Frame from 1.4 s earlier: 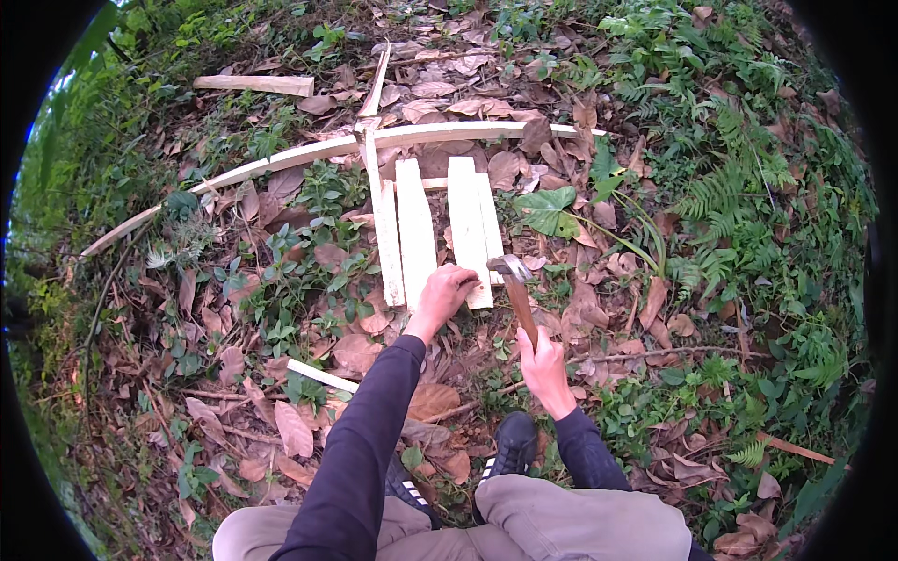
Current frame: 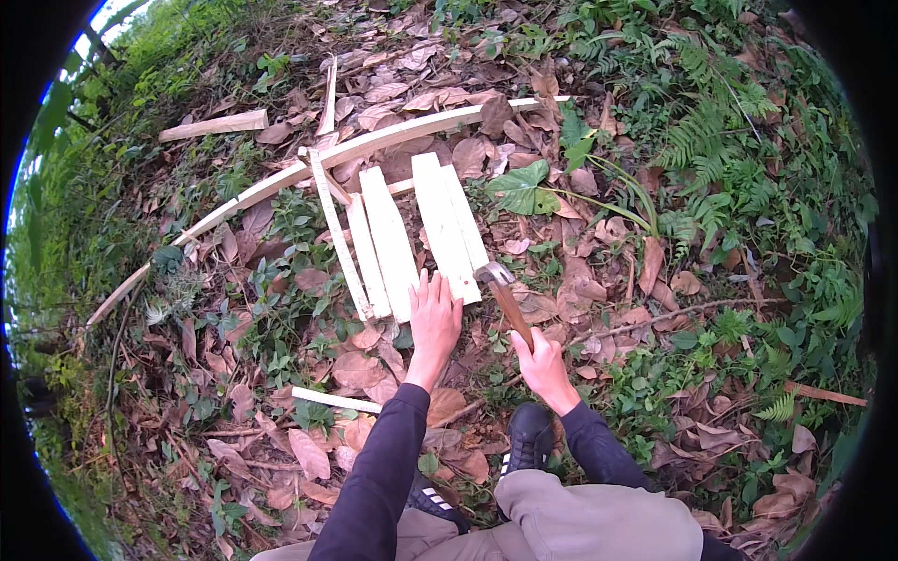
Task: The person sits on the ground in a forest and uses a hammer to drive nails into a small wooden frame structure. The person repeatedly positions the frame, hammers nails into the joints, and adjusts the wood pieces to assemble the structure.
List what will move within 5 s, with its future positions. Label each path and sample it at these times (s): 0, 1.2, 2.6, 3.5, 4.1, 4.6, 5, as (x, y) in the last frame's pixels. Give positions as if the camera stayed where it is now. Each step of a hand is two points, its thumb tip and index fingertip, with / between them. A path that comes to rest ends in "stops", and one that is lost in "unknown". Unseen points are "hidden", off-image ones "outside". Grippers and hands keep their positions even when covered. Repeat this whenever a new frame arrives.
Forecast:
left hand: (461, 299)/(445, 276) (480, 320)/(470, 290) (468, 339)/(466, 291) stops
right hand: (516, 335)/(525, 340) (502, 340)/(507, 340) (504, 334)/(504, 350) (499, 340)/(503, 350) stops

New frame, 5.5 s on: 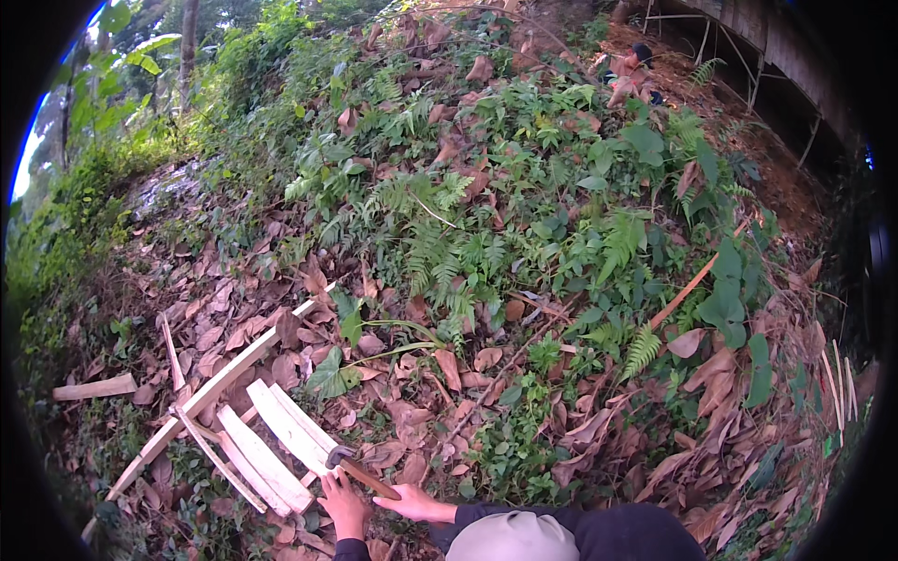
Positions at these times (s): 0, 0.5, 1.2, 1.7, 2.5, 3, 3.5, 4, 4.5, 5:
claw hammer with wooden handle: (361, 474) (362, 473) (376, 466) (368, 462) (356, 457) (354, 452) (350, 453) (346, 448) (340, 446) (341, 438)
left hand: (363, 501)/(335, 469) (368, 506)/(338, 470) (368, 497)/(343, 467) (378, 494)/(348, 468) (387, 491)/(345, 467) (390, 490)/(348, 465) stops
right hand: (373, 499)/(387, 501) (375, 499)/(384, 498) (391, 489)/(399, 493) (388, 483)/(400, 488) (376, 474)/(388, 473) (375, 468)/(387, 467) (374, 461)/(387, 456) (370, 463)/(382, 459) (363, 464)/(371, 458) (357, 459)/(364, 453)

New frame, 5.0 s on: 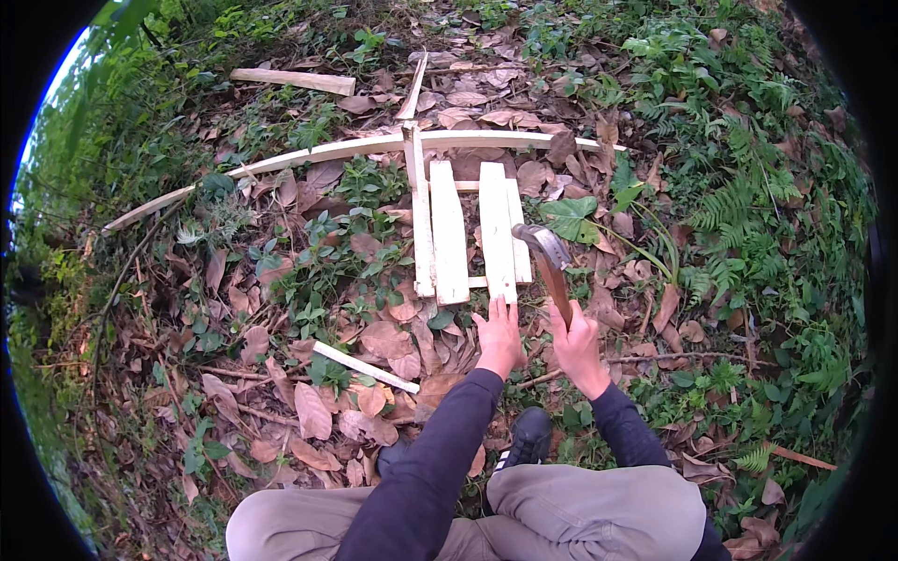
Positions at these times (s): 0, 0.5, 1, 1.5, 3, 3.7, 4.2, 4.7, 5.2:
claw hammer with wooden handle: (553, 278) (539, 293) (549, 296) (541, 295) (524, 283) (528, 275) (524, 272) (544, 289) (549, 290)
left hand: (517, 357)/(510, 299) (519, 352)/(510, 299) (526, 328)/(515, 296) (540, 337)/(514, 298) (524, 356)/(510, 300) stops
right hand: (551, 308)/(556, 307) (543, 324)/(549, 338) (553, 330)/(561, 336) (552, 324)/(559, 331) (540, 303)/(553, 312) (543, 304)/(556, 311) (542, 299)/(554, 308) (549, 320)/(556, 324) (551, 319)/(557, 322)

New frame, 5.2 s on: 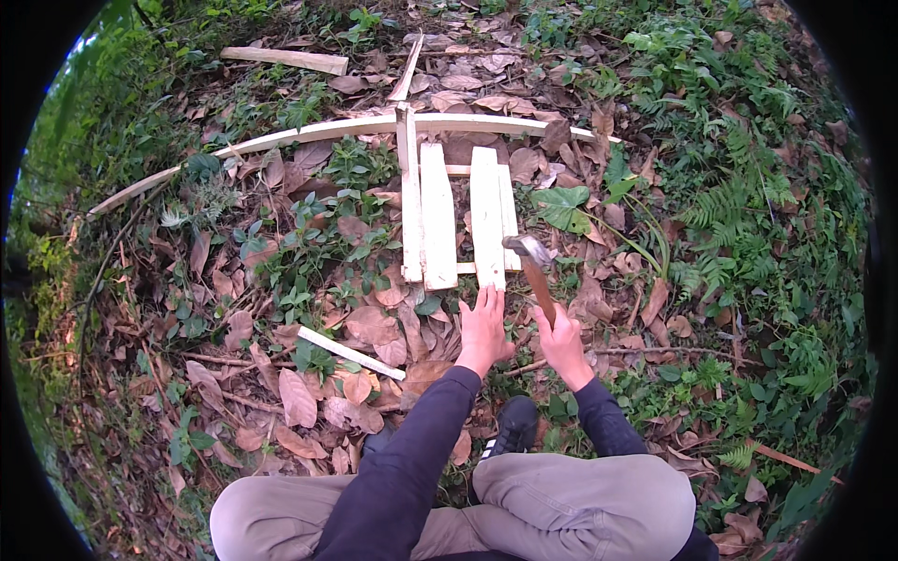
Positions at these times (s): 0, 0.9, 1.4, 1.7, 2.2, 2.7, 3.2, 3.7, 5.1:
claw hammer with wooden handle: (537, 279) (523, 280) (539, 268) (525, 284) (532, 273) (512, 279) (525, 274) (523, 290) (534, 263)
right hand: (539, 309)/(545, 311) (536, 307)/(549, 308) (542, 299)/(547, 304) (540, 309)/(550, 312) (532, 307)/(536, 312) (514, 310)/(515, 313) (518, 310)/(517, 304) (517, 327)/(517, 328) (544, 297)/(549, 303)

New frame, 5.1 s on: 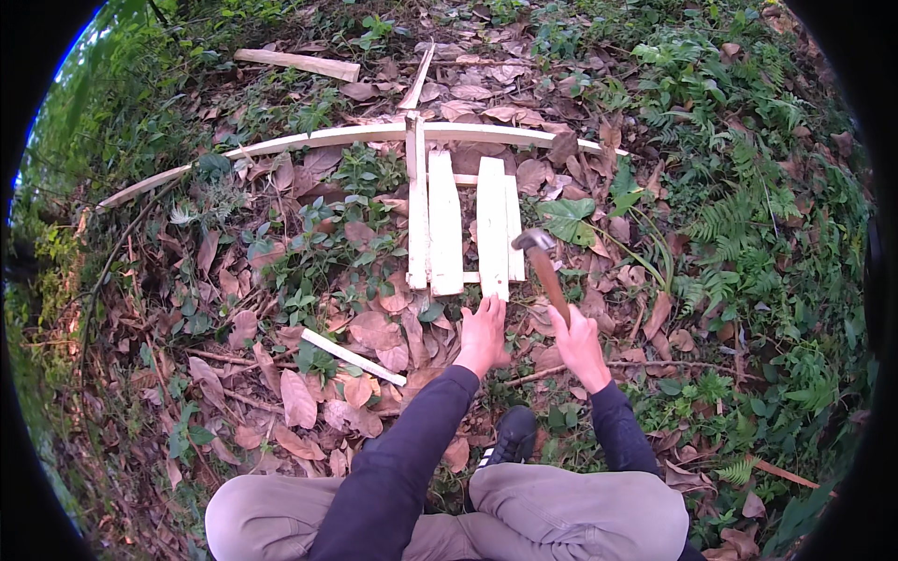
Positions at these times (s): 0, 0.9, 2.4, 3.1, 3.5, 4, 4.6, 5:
claw hammer with wooden handle: (547, 275) (582, 276) (534, 307) (603, 296) (575, 297) (533, 303) (549, 308) (540, 305)
right hand: (554, 309)/(560, 315) (569, 313)/(567, 317) (543, 335)/(552, 333) (569, 324)/(568, 320) (557, 323)/(557, 324) (541, 333)/(549, 334) (548, 339)/(551, 344) (543, 333)/(547, 333)

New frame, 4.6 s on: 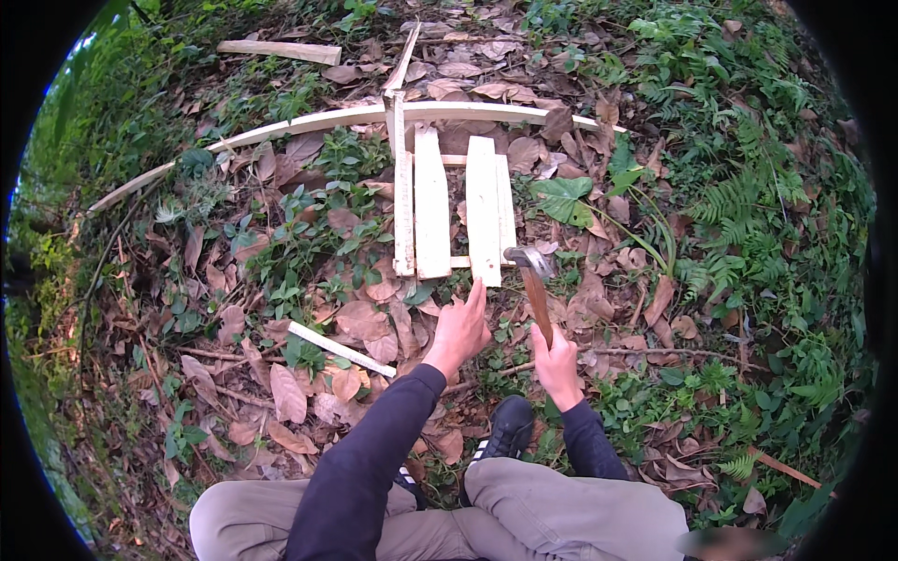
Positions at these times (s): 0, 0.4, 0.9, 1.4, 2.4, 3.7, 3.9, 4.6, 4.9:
claw hammer with wooden handle: (536, 293) (527, 290) (519, 266) (538, 273) (520, 279) (523, 265) (513, 276) (583, 252) (576, 306)
left hand: (479, 330)/(478, 283) (484, 335)/(479, 284) (478, 331)/(478, 283) (472, 336)/(476, 286) (474, 335)/(481, 283) (469, 336)/(473, 285) (478, 332)/(484, 282) (387, 209)/(386, 210) (434, 222)/(400, 220)
right hand: (536, 326)/(539, 331) (530, 319)/(536, 319) (529, 301)/(535, 306) (523, 312)/(530, 313) (527, 311)/(538, 316) (522, 300)/(529, 300) (521, 306)/(533, 311) (605, 289)/(634, 278) (593, 328)/(629, 311)

